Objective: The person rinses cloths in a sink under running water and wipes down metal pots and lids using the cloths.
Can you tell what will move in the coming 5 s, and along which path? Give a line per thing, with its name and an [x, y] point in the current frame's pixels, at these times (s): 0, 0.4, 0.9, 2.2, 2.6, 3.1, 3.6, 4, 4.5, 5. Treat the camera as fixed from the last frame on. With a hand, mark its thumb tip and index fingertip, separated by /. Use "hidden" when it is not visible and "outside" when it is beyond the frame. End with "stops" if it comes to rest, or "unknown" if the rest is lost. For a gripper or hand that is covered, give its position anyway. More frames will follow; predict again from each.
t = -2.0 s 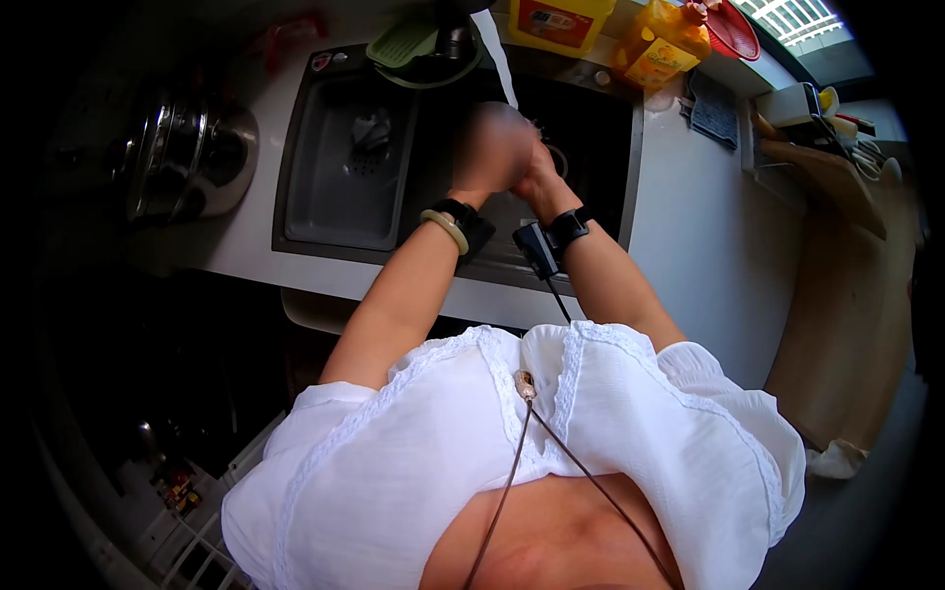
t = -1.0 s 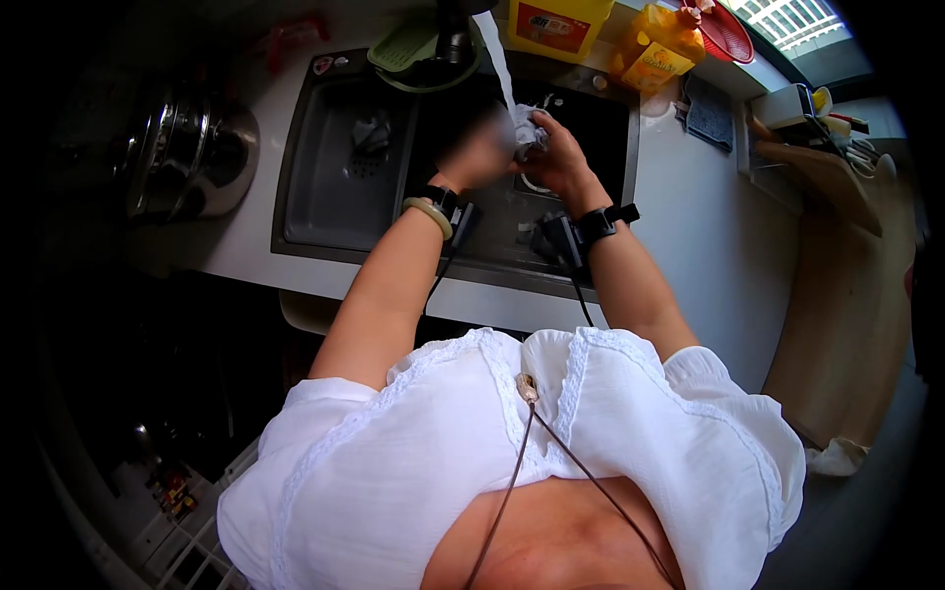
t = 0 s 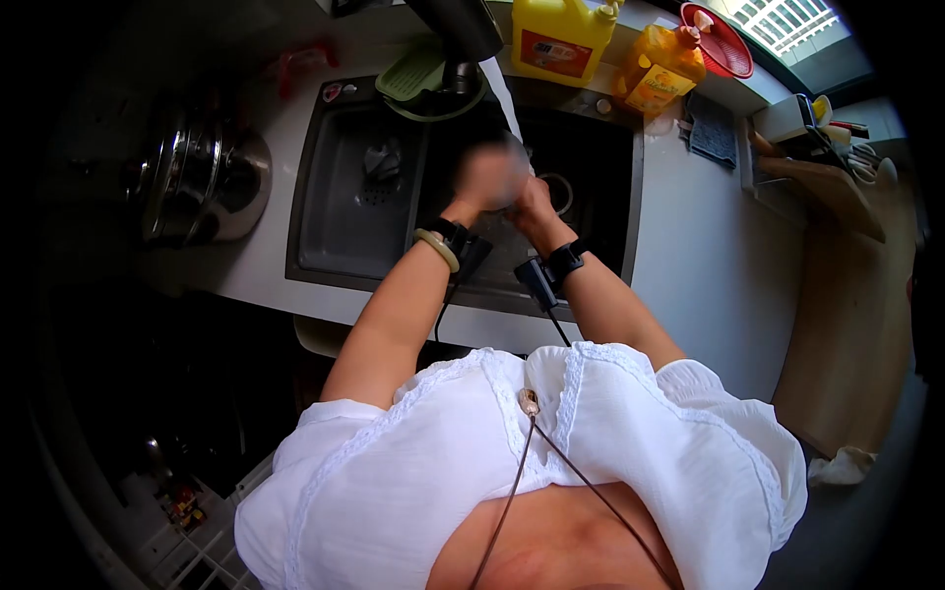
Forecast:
light grey cloth: [520, 172] [516, 176] [509, 204] [501, 228] [503, 214] [499, 193] [513, 205] [515, 229] [510, 221] [505, 213]
left hand: [517, 165]/[511, 166] [461, 99]/[461, 91] [508, 218]/[532, 172] [487, 231]/[511, 204] [494, 214]/[506, 154] [513, 199]/[507, 193] [510, 193]/[532, 173] [533, 212]/[513, 215] [509, 208]/[506, 208] [457, 256]/[433, 217]
right hand: [511, 164]/[504, 168] [540, 169]/[525, 166] [509, 195]/[500, 191] [481, 241]/[470, 227] [509, 218]/[485, 205] [478, 228]/[485, 226] [504, 205]/[507, 218] [502, 246]/[500, 240] [487, 234]/[490, 217] [500, 246]/[490, 219]

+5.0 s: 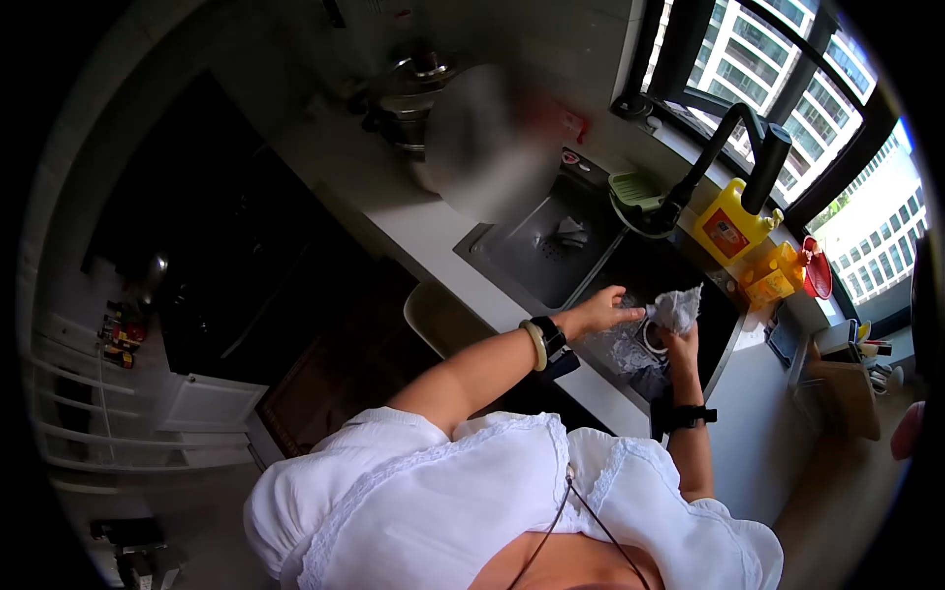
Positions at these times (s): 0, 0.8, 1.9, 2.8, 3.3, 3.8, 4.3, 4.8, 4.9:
light grey cloth: [675, 310] [374, 225] [417, 97] [434, 89] [360, 68] [438, 66] [401, 91] [354, 47] [365, 50]
left hand: [642, 316]/[619, 288] [349, 245]/[362, 221] [412, 69]/[429, 52] [409, 70]/[425, 53] [363, 82]/[378, 48] [454, 27]/[470, 18] [400, 77]/[419, 67] [352, 41]/[370, 28] [345, 53]/[375, 31]
right hand: [659, 330]/[663, 309] [409, 194]/[403, 191] [434, 92]/[456, 73] [438, 90]/[469, 72] [353, 52]/[376, 52] [406, 74]/[435, 45] [412, 76]/[435, 46] [351, 61]/[379, 45] [359, 62]/[379, 46]

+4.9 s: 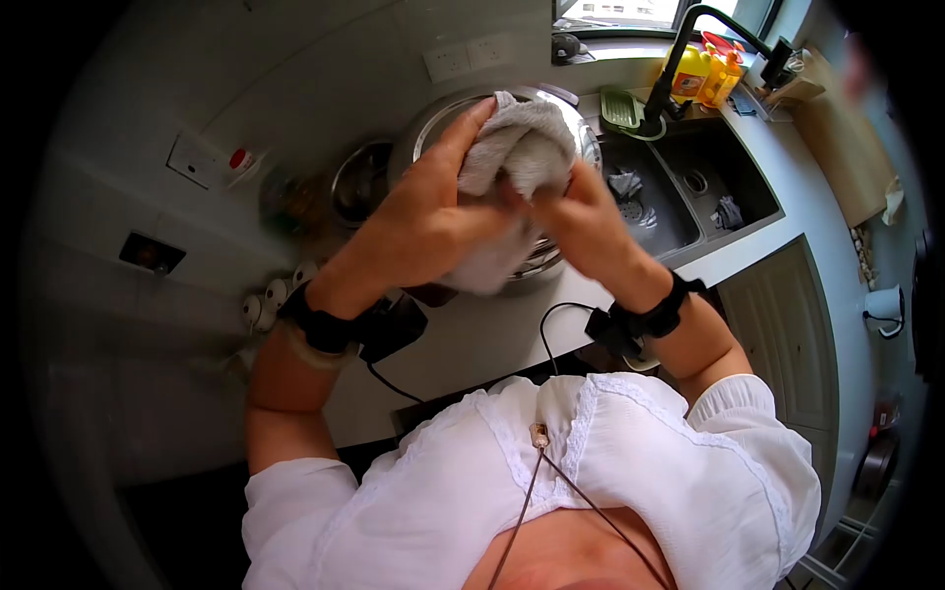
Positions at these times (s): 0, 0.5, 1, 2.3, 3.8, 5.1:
light grey cloth: [514, 162] [534, 89] [609, 227] [601, 232] [494, 294] [472, 239]
large steel steamer pot with lid: [502, 184] [502, 184] [523, 183] [555, 184] [514, 200] [470, 242]
left hand: [492, 197]/[496, 111] [472, 205]/[443, 125] [478, 200]/[455, 125] [482, 199]/[469, 129] [482, 194]/[445, 127] [450, 162]/[454, 133]
right hand: [517, 194]/[502, 142] [557, 104]/[541, 83] [589, 244]/[600, 211] [586, 239]/[565, 239] [478, 282]/[469, 277] [498, 219]/[422, 162]

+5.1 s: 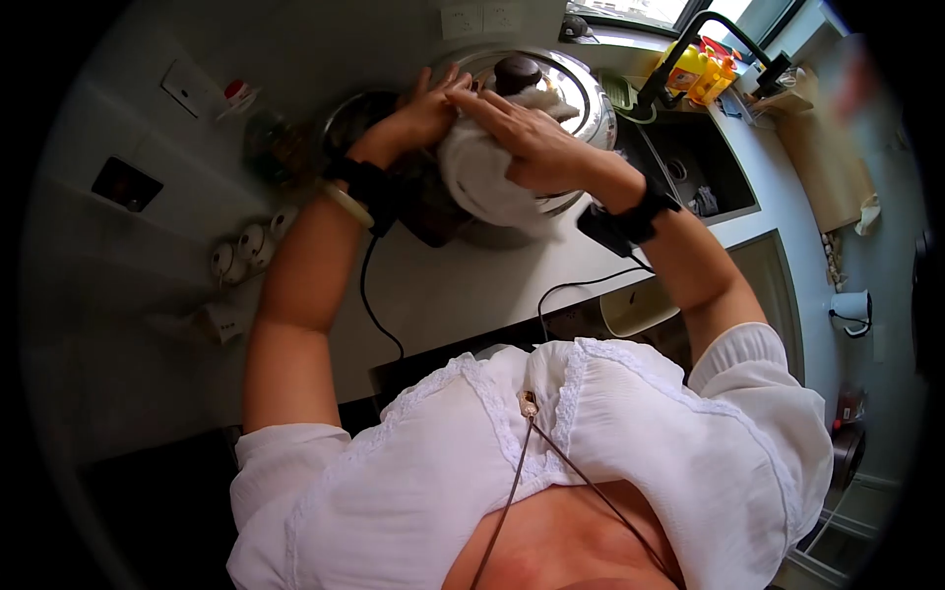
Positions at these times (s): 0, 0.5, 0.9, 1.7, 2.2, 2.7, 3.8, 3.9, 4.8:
light grey cloth: [495, 170] [459, 139] [517, 181] [405, 220] [401, 246] [420, 205] [467, 217] [495, 231] [476, 185]
large steel steamer pot with lid: [524, 140] [524, 140] [499, 153] [499, 154] [488, 149] [489, 133] [505, 145] [512, 148] [519, 137]
left hand: [465, 103]/[469, 80] [466, 145]/[446, 95] [557, 244]/[581, 207] [441, 217]/[449, 207] [389, 238]/[401, 222] [490, 236]/[473, 190] [490, 230]/[467, 205] [515, 239]/[503, 221] [468, 184]/[480, 186]
right hand: [519, 155]/[458, 87] [522, 147]/[478, 77] [504, 104]/[505, 53] [503, 103]/[497, 57] [508, 99]/[500, 56] [506, 97]/[501, 52] [542, 103]/[541, 60] stops

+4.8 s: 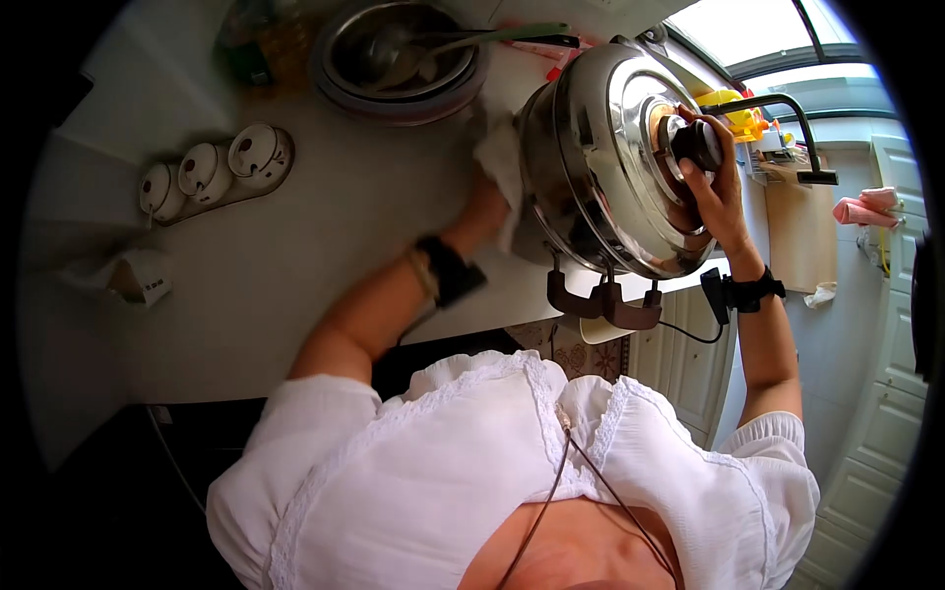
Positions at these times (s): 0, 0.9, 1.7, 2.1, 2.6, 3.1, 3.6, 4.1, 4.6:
light grey cloth: [502, 165] hidden [611, 65] [653, 167] [651, 220] [653, 274] [562, 262] [684, 368] [634, 173]
large steel steamer pot with lid: [620, 165] [613, 161] [628, 165] [636, 178] [637, 185] [634, 166] [654, 198] [751, 267] [700, 231]
left hand: [495, 162]/[503, 166] [529, 93]/[540, 101] [636, 63]/[629, 63] [644, 252]/[684, 197] [644, 249]/[663, 189] [653, 318]/[663, 310] [543, 304]/[572, 293] [679, 395]/[668, 332] [699, 251]/[696, 179]
right hand: [684, 158]/[700, 113] [683, 161]/[701, 113] [687, 166]/[704, 121] [688, 169]/[710, 122] [691, 166]/[712, 123] [730, 139]/[716, 119] [729, 205]/[694, 173] [727, 362]/[738, 284] [647, 163]/[634, 153]

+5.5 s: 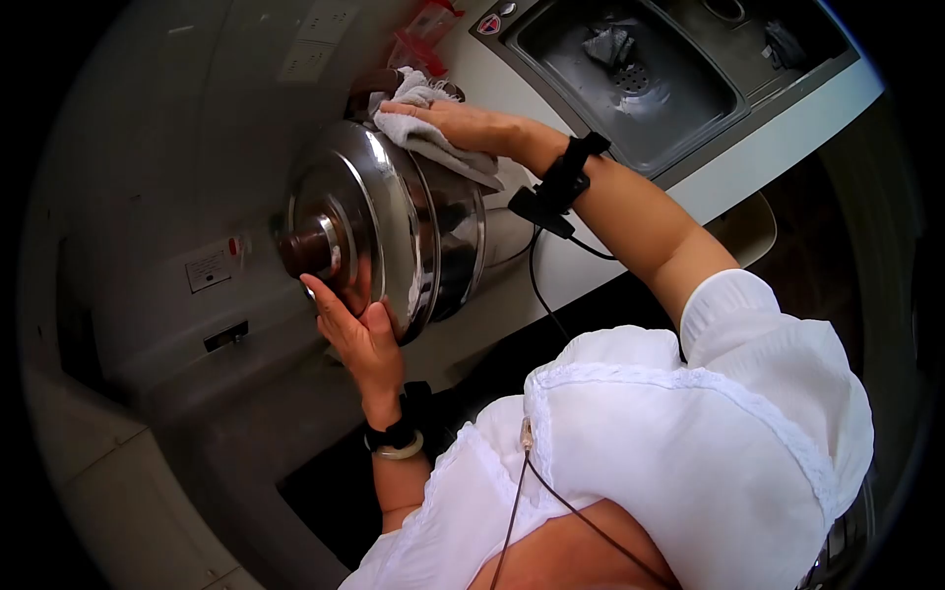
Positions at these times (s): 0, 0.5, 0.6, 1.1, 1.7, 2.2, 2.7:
light grey cloth: [428, 130] [410, 110] [335, 131] [432, 201] [540, 209] [467, 332] [584, 377]
large steel steamer pot with lid: [399, 236] [380, 236] [386, 249] [386, 236] [394, 277] [396, 326] [398, 429]
left hand: [376, 302]/[308, 277] [377, 307]/[304, 282] [379, 307]/[307, 279] [378, 308]/[306, 280] [377, 308]/[304, 278] [390, 312]/[316, 274] [340, 457]/[305, 415]
right hand: [402, 120]/[379, 114] [382, 129]/[388, 134] [306, 158]/[329, 139] [423, 281]/[431, 190] [516, 171]/[513, 167] [451, 331]/[451, 322] [561, 357]/[556, 347]

